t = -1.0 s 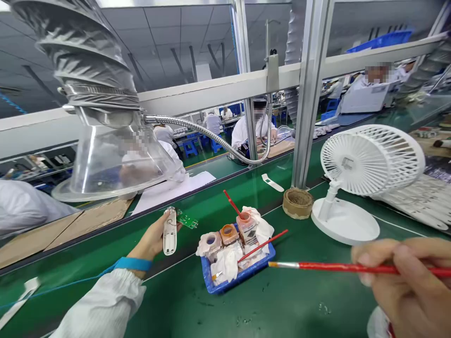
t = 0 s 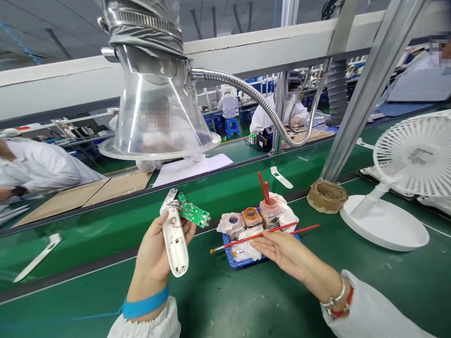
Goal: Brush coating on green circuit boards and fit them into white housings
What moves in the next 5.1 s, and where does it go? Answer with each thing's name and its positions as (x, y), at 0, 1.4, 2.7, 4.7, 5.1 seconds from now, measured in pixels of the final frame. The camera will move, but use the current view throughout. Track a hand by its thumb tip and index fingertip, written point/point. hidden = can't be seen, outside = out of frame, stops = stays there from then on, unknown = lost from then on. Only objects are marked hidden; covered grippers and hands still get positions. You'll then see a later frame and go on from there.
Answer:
white housing with wired green circuit board: (176, 239) (197, 251) (195, 276) (191, 285) (194, 280)
left hand: (171, 213)/(176, 210) (196, 251)/(212, 233) (192, 263)/(217, 250) (196, 271)/(208, 240) (191, 271)/(174, 229)
right hand: (259, 230)/(260, 234) (196, 308)/(200, 269) (210, 288)/(199, 263) (208, 282)/(197, 251) (205, 278)/(202, 243)

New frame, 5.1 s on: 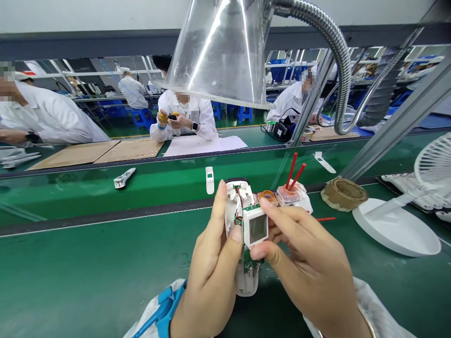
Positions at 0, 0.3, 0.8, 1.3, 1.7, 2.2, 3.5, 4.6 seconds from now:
white housing with wired green circuit board: (245, 237) (241, 241) (240, 242) (244, 239) (243, 240) (243, 240) (233, 248) (236, 246)
left hand: (234, 230)/(223, 187) (230, 216)/(232, 202) (226, 226)/(236, 203) unknown
right hand: (255, 237)/(258, 203) (251, 242)/(251, 211) (252, 241)/(251, 210) (254, 239)/(250, 210) (255, 239)/(250, 211) (239, 239)/(254, 196) (223, 251)/(220, 221) (225, 242)/(221, 226)

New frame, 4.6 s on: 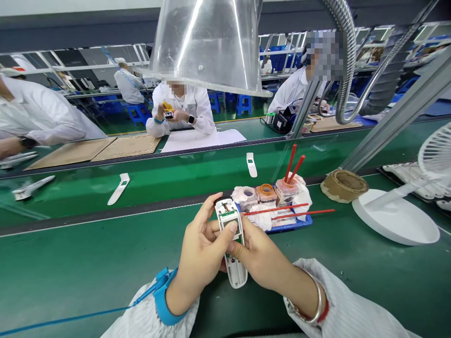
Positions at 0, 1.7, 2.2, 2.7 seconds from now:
white housing with wired green circuit board: (232, 242) (201, 171) (215, 168) (228, 164)
left hand: (236, 221)/(222, 194) (204, 149)/(205, 150) (243, 153)/(240, 150) (208, 175)/(206, 183)
right hand: (221, 238)/(217, 222) (277, 246)/(257, 239) unknown

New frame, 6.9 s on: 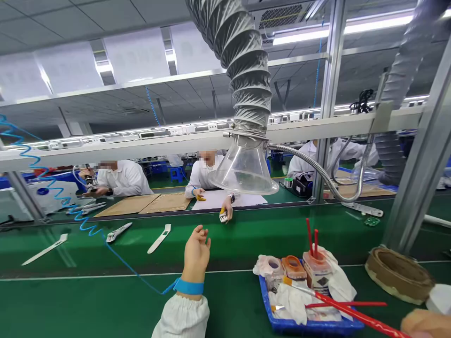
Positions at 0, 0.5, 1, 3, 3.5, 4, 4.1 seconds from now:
red-handled brush: hidden hidden hidden hidden hidden (329, 296) (353, 314)
left hand: (199, 225)/(202, 225) (201, 279)/(194, 298) (251, 334)/outside unknown

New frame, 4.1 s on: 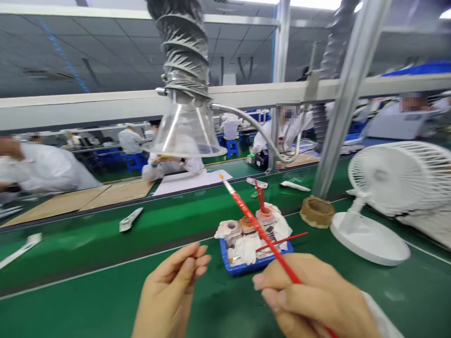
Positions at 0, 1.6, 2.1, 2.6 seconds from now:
red-handled brush: (268, 242) hidden hidden (308, 258)
white housing with wired green circuit board: (257, 184) (257, 184) (240, 164) hidden
left hand: (196, 262)/(190, 251) (231, 188)/(231, 182) (220, 191)/(220, 191) (174, 232)/(181, 231)

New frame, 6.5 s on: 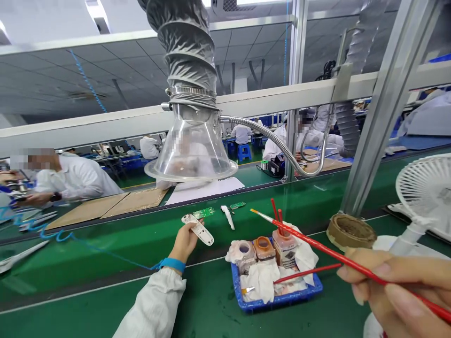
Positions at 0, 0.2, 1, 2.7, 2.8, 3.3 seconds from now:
white housing with wired green circuit board: (199, 228) (189, 249) (200, 331) outside outside outside
left hand: (196, 216)/(198, 214) (189, 235)/(190, 231) (214, 272)/(219, 278) (184, 283)/(188, 304) (187, 285)/(192, 304) (188, 283)/(195, 304)

